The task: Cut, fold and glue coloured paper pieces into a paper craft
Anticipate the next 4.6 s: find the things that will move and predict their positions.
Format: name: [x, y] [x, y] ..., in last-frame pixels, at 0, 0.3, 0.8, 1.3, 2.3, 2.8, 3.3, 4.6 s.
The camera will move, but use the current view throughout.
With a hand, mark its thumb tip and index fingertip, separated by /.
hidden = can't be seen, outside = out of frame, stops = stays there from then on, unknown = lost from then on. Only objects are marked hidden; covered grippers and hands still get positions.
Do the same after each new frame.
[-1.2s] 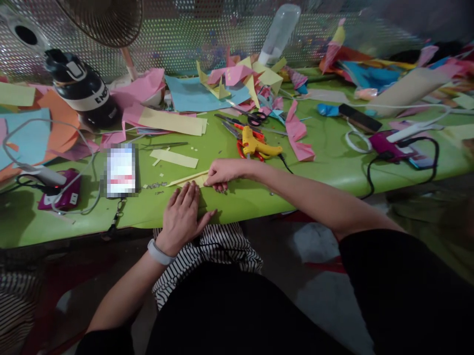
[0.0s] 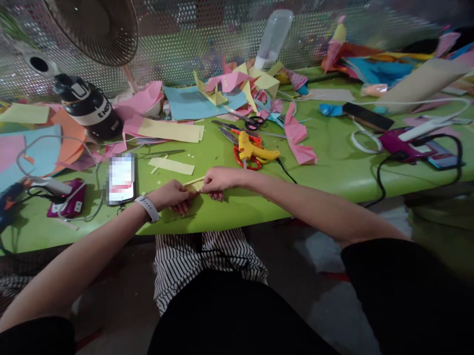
folded yellow paper piece: [195, 184] [192, 187] [194, 185] [186, 169] [197, 157] [187, 156] [194, 179] [199, 185]
left hand: [202, 197]/[188, 207] [194, 201]/[177, 214] [175, 213]/[161, 229] [182, 188]/[183, 195] [197, 158]/[198, 166] [193, 156]/[193, 161] [166, 145]/[160, 134] [189, 180]/[190, 177]
right hand: [201, 193]/[209, 198] [200, 194]/[210, 199] [203, 176]/[205, 175] [205, 167]/[203, 170] [194, 153]/[197, 158] [194, 158]/[197, 163] [206, 172]/[207, 174] [211, 181]/[205, 187]

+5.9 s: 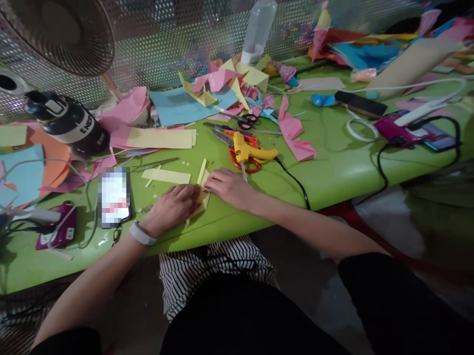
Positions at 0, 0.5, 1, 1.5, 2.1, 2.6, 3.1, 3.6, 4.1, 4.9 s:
left hand: [198, 204]/[198, 199] [205, 203]/[203, 194] [205, 203]/[200, 196] [205, 206]/[202, 193] [204, 207]/[203, 195] [204, 207]/[203, 195] [204, 208]/[205, 192] stops
right hand: [207, 187]/[204, 189] [208, 184]/[207, 185] [210, 182]/[207, 184] [207, 181]/[208, 183] [208, 181]/[209, 184] [207, 180]/[208, 183] [209, 179]/[207, 181] [211, 196]/[208, 183] [210, 197]/[208, 183] [208, 184]/[211, 183]

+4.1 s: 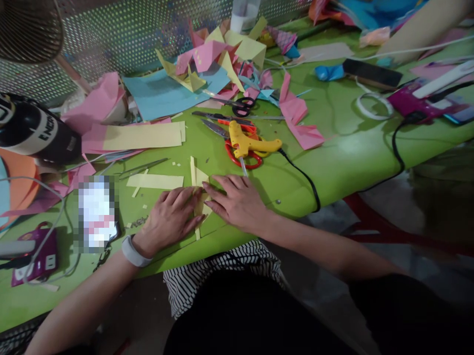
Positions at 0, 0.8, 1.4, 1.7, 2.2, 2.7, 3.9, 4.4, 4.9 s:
right hand: [207, 203]/[204, 186] [204, 187]/[207, 185] [206, 187]/[207, 186] [204, 180]/[205, 179] [208, 211]/[202, 185] [208, 212]/[203, 185] [209, 195]/[202, 184] [209, 190]/[201, 185] [208, 186]/[198, 182]

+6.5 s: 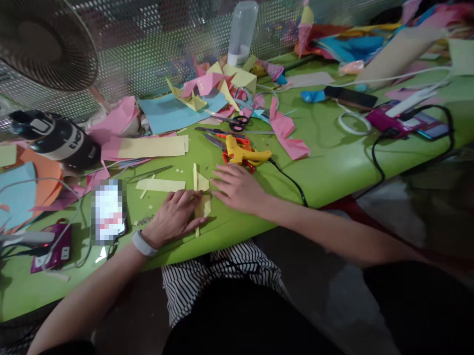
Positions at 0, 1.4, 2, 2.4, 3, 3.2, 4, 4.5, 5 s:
folded yellow paper piece: [201, 196] [200, 198] [200, 199] [200, 199] [188, 199] [194, 199] [198, 207] stops
left hand: [207, 221]/[203, 197] [208, 197]/[191, 198] [202, 198]/[193, 198] [197, 201]/[188, 199] [166, 205]/[168, 204] [175, 204]/[182, 195] [189, 211]/[188, 210] [187, 207]/[189, 206] [186, 204]/[185, 205]
right hand: [209, 190]/[209, 183] [209, 192]/[215, 190] [209, 193]/[217, 191] [205, 183]/[209, 183] [194, 194]/[188, 187] [205, 198]/[198, 190] [204, 204]/[196, 202] [200, 203]/[198, 203] [202, 200]/[195, 200]

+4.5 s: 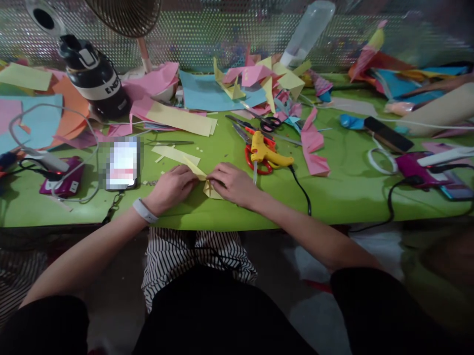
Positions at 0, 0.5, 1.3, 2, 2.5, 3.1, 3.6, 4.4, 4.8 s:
left hand: [196, 181]/[197, 182] [197, 178]/[195, 180] [196, 178]/[194, 180] [195, 181]/[195, 179] [196, 176]/[193, 182] [198, 175]/[196, 179] [198, 175]/[195, 180] [191, 180]/[198, 173] [202, 201]/[200, 178]

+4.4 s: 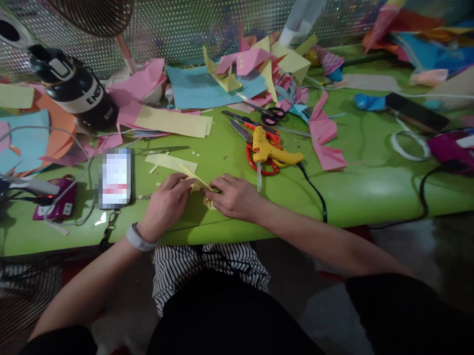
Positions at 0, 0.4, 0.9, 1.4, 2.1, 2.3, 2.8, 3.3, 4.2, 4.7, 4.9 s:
left hand: [189, 191]/[196, 182] [202, 213]/[198, 187] [206, 215]/[199, 188] [206, 214]/[196, 188] [206, 216]/[195, 188] [206, 215]/[196, 188] [213, 218]/[198, 189] [212, 216]/[196, 188] [208, 212]/[197, 189] [192, 194]/[184, 183] [196, 187]/[182, 196]
right hand: [211, 196]/[204, 192] [211, 196]/[203, 192] [218, 188]/[205, 185] [213, 195]/[202, 192] [212, 195]/[203, 192] [212, 195]/[202, 191] [210, 184]/[205, 174] [197, 190]/[202, 169] [202, 187]/[203, 185] stops

